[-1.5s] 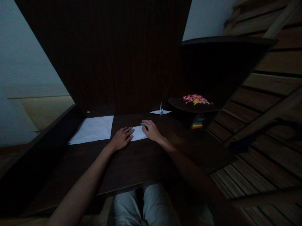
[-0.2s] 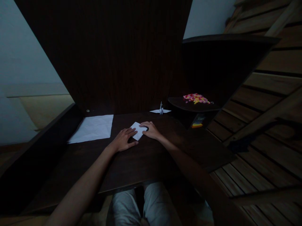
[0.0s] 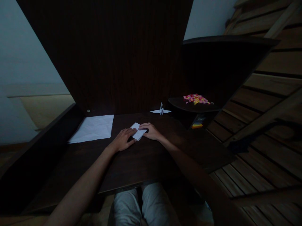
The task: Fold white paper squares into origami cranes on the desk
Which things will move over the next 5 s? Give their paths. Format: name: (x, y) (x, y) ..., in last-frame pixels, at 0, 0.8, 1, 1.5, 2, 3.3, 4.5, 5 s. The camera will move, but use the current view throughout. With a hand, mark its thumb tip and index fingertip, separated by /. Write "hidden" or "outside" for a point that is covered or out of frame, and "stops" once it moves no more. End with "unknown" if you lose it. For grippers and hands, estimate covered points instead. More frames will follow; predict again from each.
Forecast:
left hand: (136, 140)/(138, 131) (134, 138)/(136, 128) (133, 137)/(135, 128) (134, 136)/(136, 130) (133, 137)/(136, 128) (137, 139)/(133, 124) (136, 134)/(134, 129) (133, 127)/(133, 130)
right hand: (144, 134)/(138, 130) (141, 136)/(138, 133) (141, 136)/(137, 133) (139, 134)/(137, 131) (140, 135)/(137, 129) (141, 132)/(138, 125) (140, 127)/(141, 123) (140, 127)/(141, 127)

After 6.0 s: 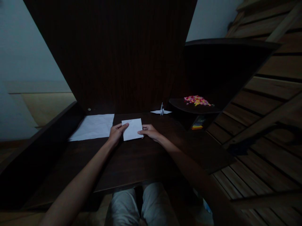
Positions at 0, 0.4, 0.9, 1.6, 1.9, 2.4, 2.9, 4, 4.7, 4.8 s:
left hand: (129, 124)/(128, 125) (131, 125)/(130, 126) (132, 128)/(130, 123) (128, 126)/(126, 121) (130, 128)/(127, 121) (131, 129)/(130, 123) (131, 128)/(132, 125) (136, 132)/(134, 129) (132, 132)/(132, 130) (133, 132)/(134, 132)
right hand: (137, 133)/(137, 131) (141, 125)/(143, 123) (142, 125)/(142, 122) (140, 129)/(139, 123) (141, 128)/(138, 123) (141, 128)/(139, 124) (141, 127)/(138, 124) (141, 127)/(140, 124) (142, 128)/(140, 127) (143, 128)/(141, 128)

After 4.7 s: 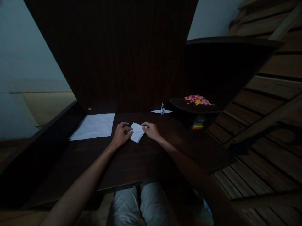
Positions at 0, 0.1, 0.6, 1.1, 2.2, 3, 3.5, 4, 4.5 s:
folded white paper square: (137, 132) (138, 132) (137, 132) (136, 131) (136, 131) (137, 130) (137, 131) (135, 127) (136, 125)
left hand: (132, 131)/(133, 130) (134, 132)/(134, 131) (140, 143)/(139, 135) (137, 138)/(136, 131) (133, 134)/(137, 132) (137, 138)/(137, 130) (135, 136)/(138, 131) (134, 133)/(136, 129) (138, 134)/(137, 124)
right hand: (142, 128)/(140, 127) (144, 128)/(141, 127) (143, 129)/(140, 130) (140, 134)/(136, 131) (143, 130)/(140, 130) (143, 130)/(141, 128) (141, 130)/(143, 121) (139, 132)/(140, 122) (137, 133)/(135, 127)

